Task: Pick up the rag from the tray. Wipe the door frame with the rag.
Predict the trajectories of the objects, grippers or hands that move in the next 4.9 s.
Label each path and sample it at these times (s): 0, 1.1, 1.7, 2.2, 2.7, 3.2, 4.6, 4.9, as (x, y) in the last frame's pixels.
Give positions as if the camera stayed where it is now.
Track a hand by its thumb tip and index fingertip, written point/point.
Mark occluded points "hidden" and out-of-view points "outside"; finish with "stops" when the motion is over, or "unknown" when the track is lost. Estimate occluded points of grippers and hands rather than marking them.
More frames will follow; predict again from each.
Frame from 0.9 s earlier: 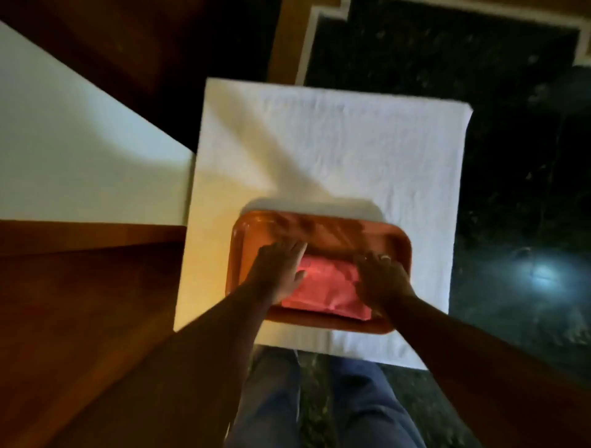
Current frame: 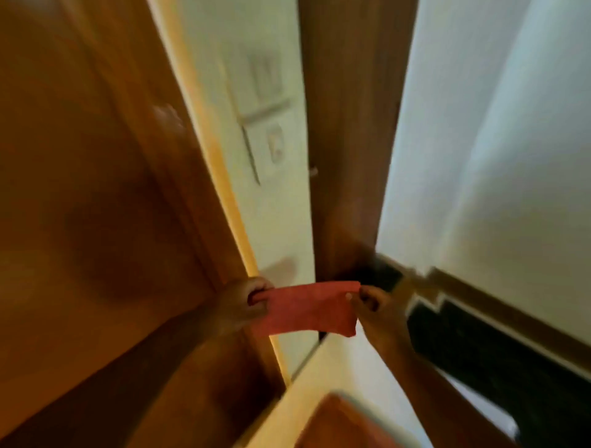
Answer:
red rag: (307, 308) outside outside outside hidden hidden hidden hidden
left hand: (275, 308)/(275, 303) outside outside outside unknown
right hand: (347, 298)/(351, 299) outside outside (69, 90)/outside unknown

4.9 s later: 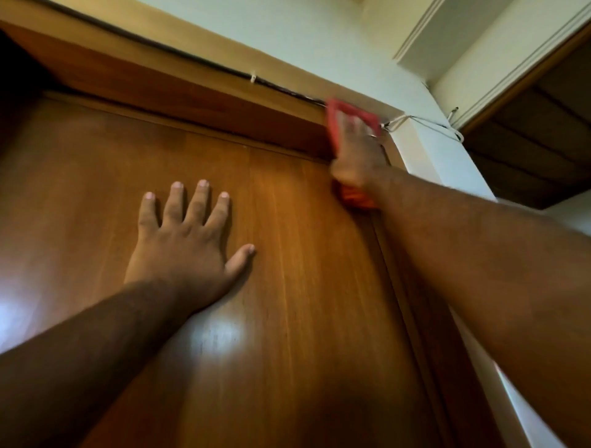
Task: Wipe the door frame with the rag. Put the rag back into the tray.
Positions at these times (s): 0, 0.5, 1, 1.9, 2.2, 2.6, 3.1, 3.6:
red rag: (354, 150) (203, 107) (342, 142) (404, 211) (432, 262) outside outside hidden
left hand: (253, 241)/(226, 187) (213, 233)/(161, 179) (208, 235)/(165, 180) (370, 305)/(335, 251) (364, 307)/(331, 255) (366, 309)/(333, 259) outside unknown
right hand: (339, 168)/(340, 109) (187, 124)/(172, 55) (328, 152)/(327, 103) (380, 197)/(390, 167) (418, 261)/(420, 215) outside outside unknown

